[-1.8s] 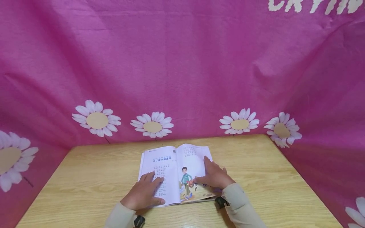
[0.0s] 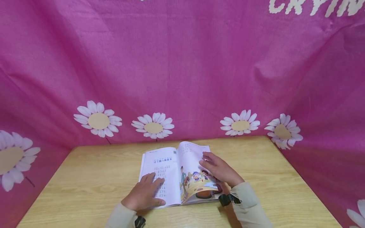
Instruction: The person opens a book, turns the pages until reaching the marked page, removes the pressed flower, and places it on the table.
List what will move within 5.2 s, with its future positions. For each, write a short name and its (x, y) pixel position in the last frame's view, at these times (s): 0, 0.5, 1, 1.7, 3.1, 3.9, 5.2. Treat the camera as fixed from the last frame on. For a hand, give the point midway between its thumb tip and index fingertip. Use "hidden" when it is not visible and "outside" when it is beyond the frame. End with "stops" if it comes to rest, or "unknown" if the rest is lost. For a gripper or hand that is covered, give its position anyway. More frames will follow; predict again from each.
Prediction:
left hand: (168, 188) (168, 188) (168, 188) (167, 187) (144, 157) (166, 177) (168, 185)
right hand: (202, 155) (204, 157) (207, 153) (181, 173) (173, 182) (173, 181) (179, 172)

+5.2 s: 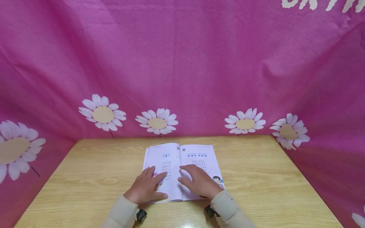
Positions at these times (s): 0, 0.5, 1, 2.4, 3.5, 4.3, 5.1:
right hand: (182, 169) (188, 166) (194, 165) (200, 167) (199, 163) (195, 156) (196, 155)

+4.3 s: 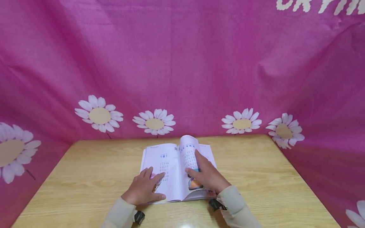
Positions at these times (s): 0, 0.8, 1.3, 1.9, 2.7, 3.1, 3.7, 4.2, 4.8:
left hand: (169, 182) (169, 182) (169, 183) (169, 183) (164, 168) unknown
right hand: (192, 156) (194, 155) (195, 153) (193, 155) (179, 172) (176, 174) (176, 176) stops

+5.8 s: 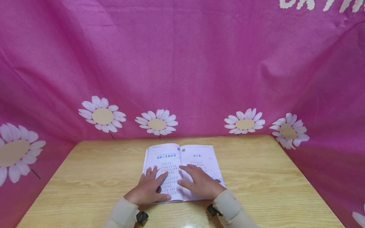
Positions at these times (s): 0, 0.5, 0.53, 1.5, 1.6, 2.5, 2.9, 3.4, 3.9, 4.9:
right hand: (181, 170) (187, 165) (187, 165) (200, 163) (201, 162) (201, 165) (201, 167) (201, 167) (200, 165) (200, 160)

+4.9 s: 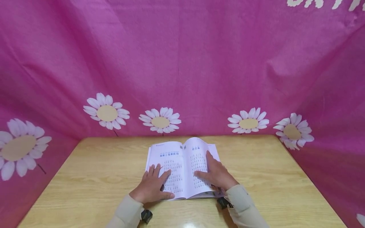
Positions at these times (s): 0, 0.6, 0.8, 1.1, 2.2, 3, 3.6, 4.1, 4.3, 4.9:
right hand: (202, 159) (201, 156) (200, 156) (199, 155) (201, 150) (200, 150) (185, 166) (182, 168) (181, 169) (180, 171)

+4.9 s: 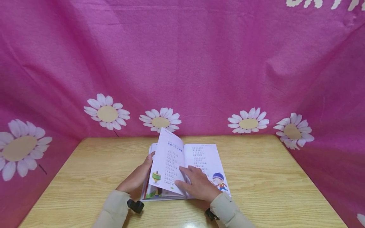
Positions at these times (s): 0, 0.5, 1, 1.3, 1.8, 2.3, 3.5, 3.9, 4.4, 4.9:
left hand: (157, 152) (157, 152) (157, 151) (157, 152) (158, 150) (163, 152) (175, 172) (177, 176) stops

